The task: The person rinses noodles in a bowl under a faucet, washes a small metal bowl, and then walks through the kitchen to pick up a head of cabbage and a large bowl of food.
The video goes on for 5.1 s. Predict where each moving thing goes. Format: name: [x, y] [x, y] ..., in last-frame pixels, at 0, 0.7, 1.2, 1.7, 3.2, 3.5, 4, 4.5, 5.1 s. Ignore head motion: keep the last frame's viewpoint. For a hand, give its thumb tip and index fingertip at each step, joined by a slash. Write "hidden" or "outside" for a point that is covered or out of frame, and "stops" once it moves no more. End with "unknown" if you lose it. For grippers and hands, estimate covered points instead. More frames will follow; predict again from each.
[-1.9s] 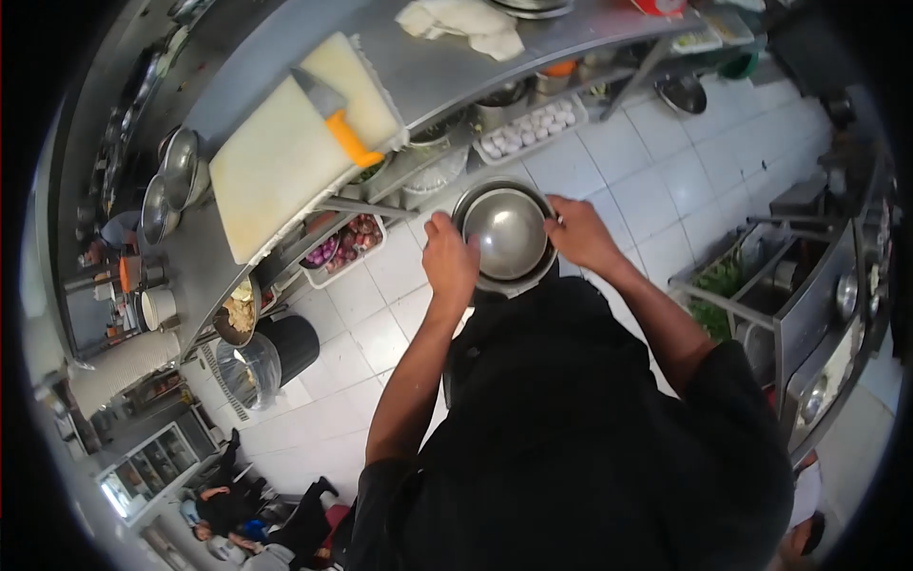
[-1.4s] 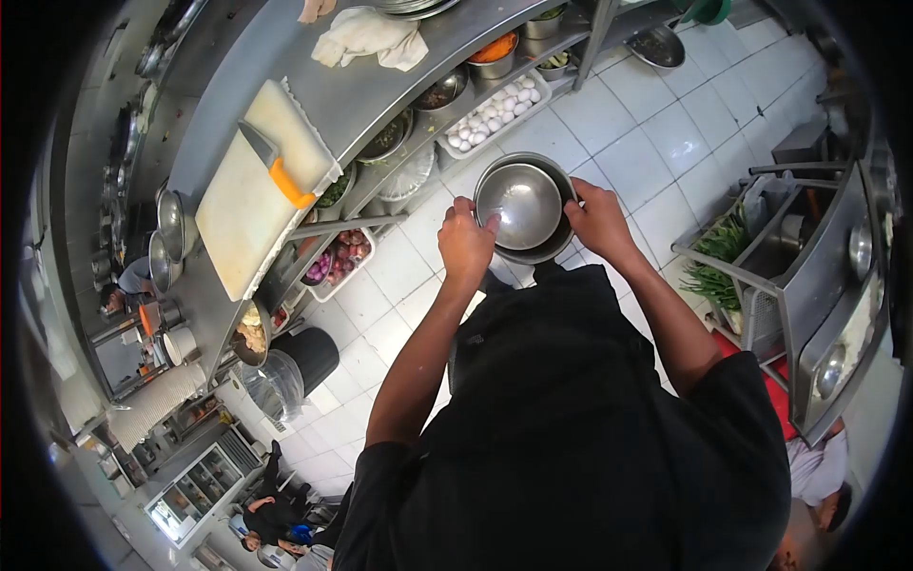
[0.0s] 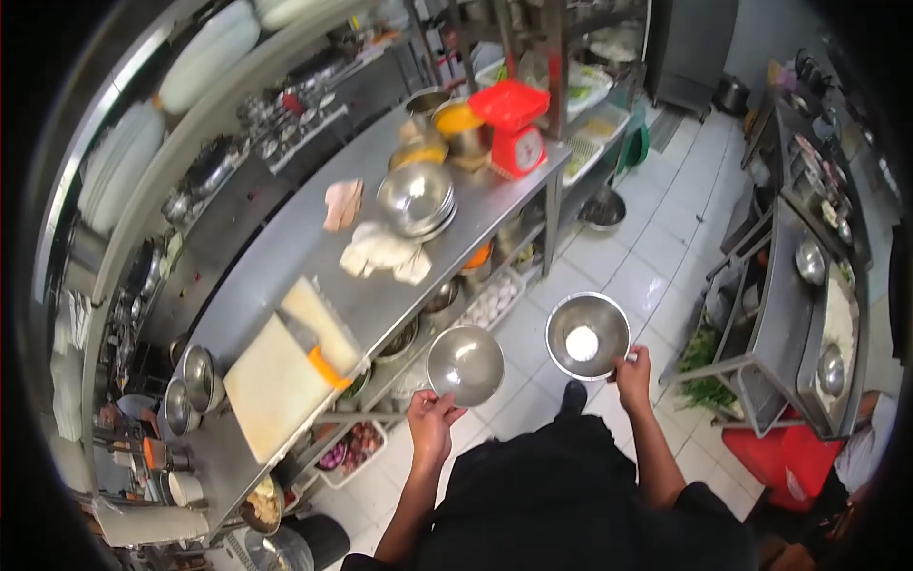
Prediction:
small steel bowl: [465, 365] [649, 123] [654, 117] [585, 57] [673, 91] [702, 76] [743, 91] [760, 98] [788, 157]
medium steel mixing bowl: [588, 335] [695, 280] [725, 253] [710, 197] [731, 145] [757, 143] [748, 113] [763, 98] [788, 157]
left hand: [447, 392]/[436, 393] [644, 135]/[636, 137] [648, 120]/[642, 121] [590, 62]/[585, 62] [672, 88]/[668, 86] [699, 74]/[694, 72] [737, 82]/[734, 80] [729, 74]/[726, 74] [725, 77]/[721, 76]
right hand: [616, 355]/[626, 345] [710, 300]/[718, 298] [732, 269]/[739, 274] [724, 205]/[729, 208] [746, 152]/[751, 156] [766, 148]/[772, 154] [757, 116]/[762, 120] [769, 103]/[773, 108] [790, 156]/[790, 161]

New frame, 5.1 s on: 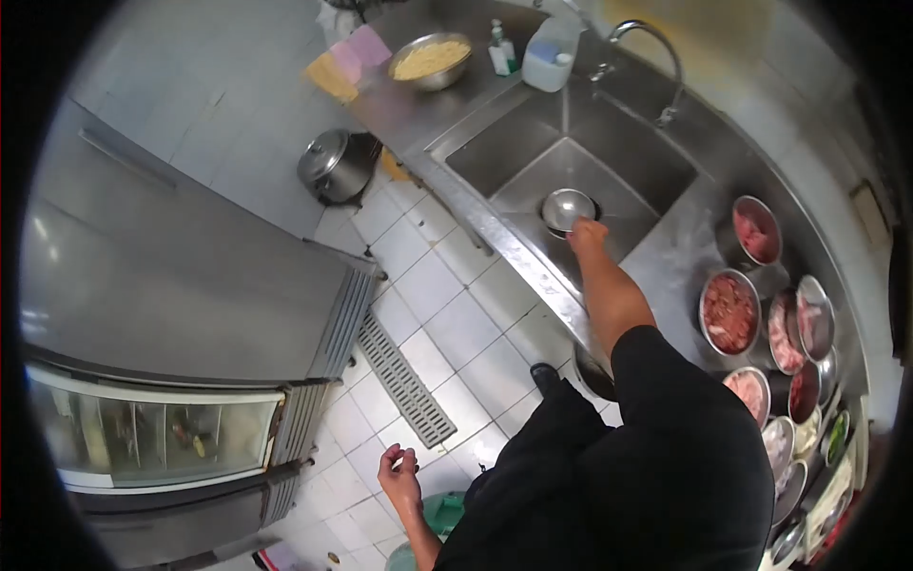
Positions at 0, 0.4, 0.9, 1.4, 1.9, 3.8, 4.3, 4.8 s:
small steel bowl: [568, 210] [570, 243] [575, 233] [575, 233] hidden hidden hidden hidden
medium steel mixing bowl: [569, 214] [571, 246] [573, 232] [573, 232] hidden hidden hidden hidden
left hand: [409, 448]/[399, 442] [419, 428]/[408, 423] [443, 394]/[437, 380] [564, 437]/[572, 421] outside unknown
right hand: [576, 216]/[584, 219] [581, 249]/[584, 253] [607, 261]/[605, 248] [674, 547]/[677, 541] outside outside outside outside

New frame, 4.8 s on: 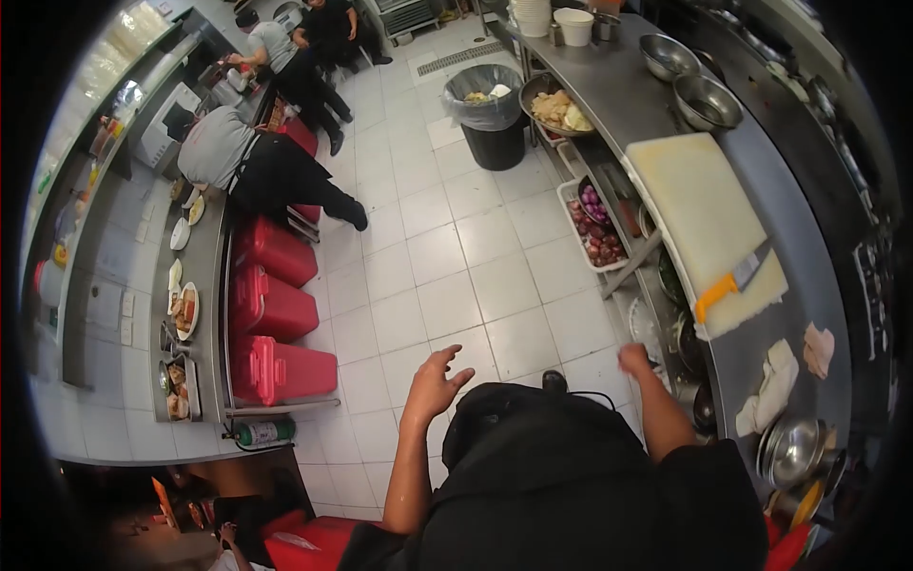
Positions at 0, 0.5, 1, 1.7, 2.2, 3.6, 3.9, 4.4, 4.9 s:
pale green cabbage piece: [576, 118] [576, 118] [576, 118] [587, 128] [597, 151] [562, 284] [594, 260] [599, 244] [599, 244]
left hand: [473, 367]/[458, 343] [428, 237]/[422, 223] [457, 147]/[455, 137] [466, 132]/[466, 129] [454, 129]/[455, 130] [461, 223]/[464, 221] [461, 228]/[464, 223] [472, 207]/[478, 202] [440, 208]/[443, 204]
right hand: [620, 355]/[619, 358] [590, 291]/[588, 292] [588, 271]/[596, 275] [566, 116]/[589, 125] [588, 125]/[600, 137] [569, 258]/[570, 264] [599, 237]/[603, 254] [564, 272]/[561, 276] [525, 255]/[525, 256]

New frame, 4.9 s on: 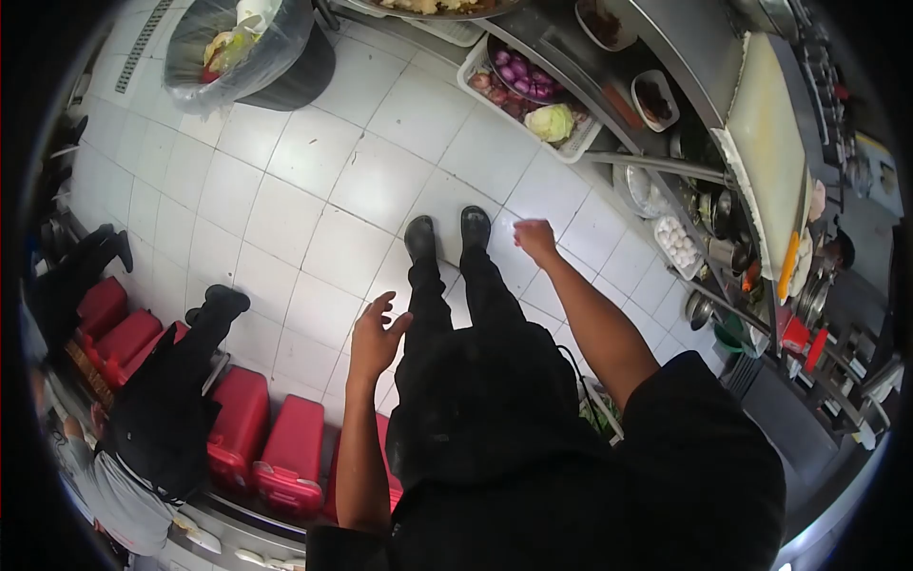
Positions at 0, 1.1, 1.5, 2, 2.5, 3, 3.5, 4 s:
left hand: [410, 313]/[392, 291] [400, 294]/[384, 256] [526, 281]/[527, 229] [665, 324]/[674, 281] [738, 344]/[749, 318] [769, 366]/[778, 356] [797, 366]/[804, 354] [834, 323]/[841, 309]
right hand: [516, 227]/[512, 224] [589, 278]/[583, 268] [587, 355]/[585, 355] [580, 362]/[580, 363] [669, 366]/[665, 361] [647, 400]/[645, 395] [669, 380]/[670, 377] [731, 336]/[731, 332]

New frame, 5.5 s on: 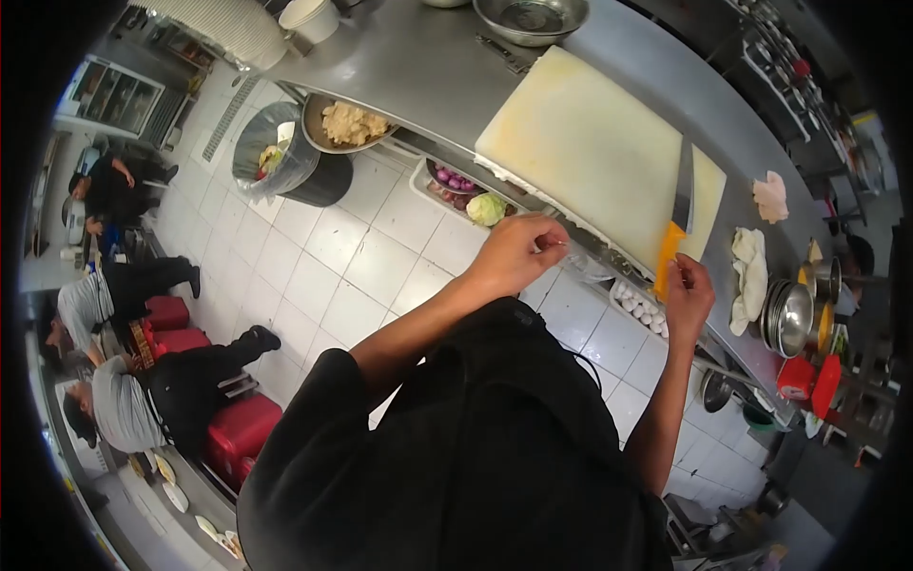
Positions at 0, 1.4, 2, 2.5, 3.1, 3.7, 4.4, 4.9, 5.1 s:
large metal colander of fried food: [348, 123] [348, 123] [356, 113] [354, 138] [266, 171] [288, 194] [335, 147] [362, 119] [361, 116]
left hand: [562, 245]/[561, 236] [316, 235]/[315, 227] [311, 103]/[299, 108] [308, 151]/[307, 153] [235, 228]/[234, 235] [252, 235]/[248, 244] [288, 162]/[284, 168] [323, 115]/[317, 120] [330, 113]/[316, 109]
right hand: [674, 261]/[679, 253] [432, 264]/[433, 257] [419, 122]/[426, 124] [422, 141]/[421, 141] [323, 152]/[328, 150] [349, 173]/[351, 167] [403, 147]/[408, 147] [417, 133]/[430, 129] [412, 146]/[424, 142]

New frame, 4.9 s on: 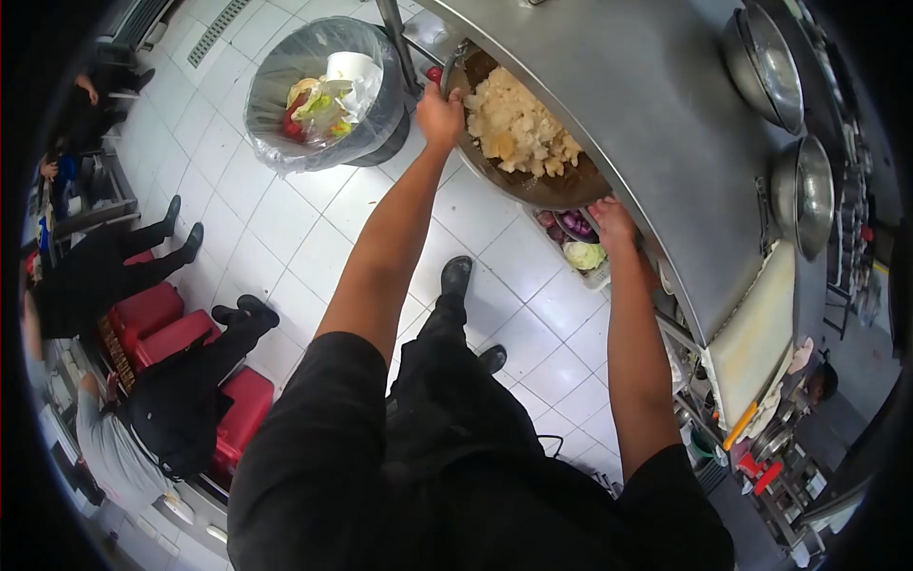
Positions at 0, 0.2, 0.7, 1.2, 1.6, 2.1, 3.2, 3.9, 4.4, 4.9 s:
left hand: [457, 87]/[443, 90] [486, 102]/[461, 81] [535, 142]/[532, 98] [524, 115]/[512, 87] [429, 252]/[418, 254] [401, 353]/[388, 353] [645, 382]/[644, 371] [674, 422]/[672, 416] [697, 494]/[698, 488] [708, 482]/[708, 476]
right hand: [599, 194]/[605, 186] [585, 207]/[591, 198] [546, 300]/[553, 288] [558, 316]/[564, 303] [571, 372]/[577, 360] [555, 456]/[556, 451] [537, 480]/[536, 477] [587, 505]/[587, 503] [625, 520]/[624, 516] [642, 519]/[641, 515]

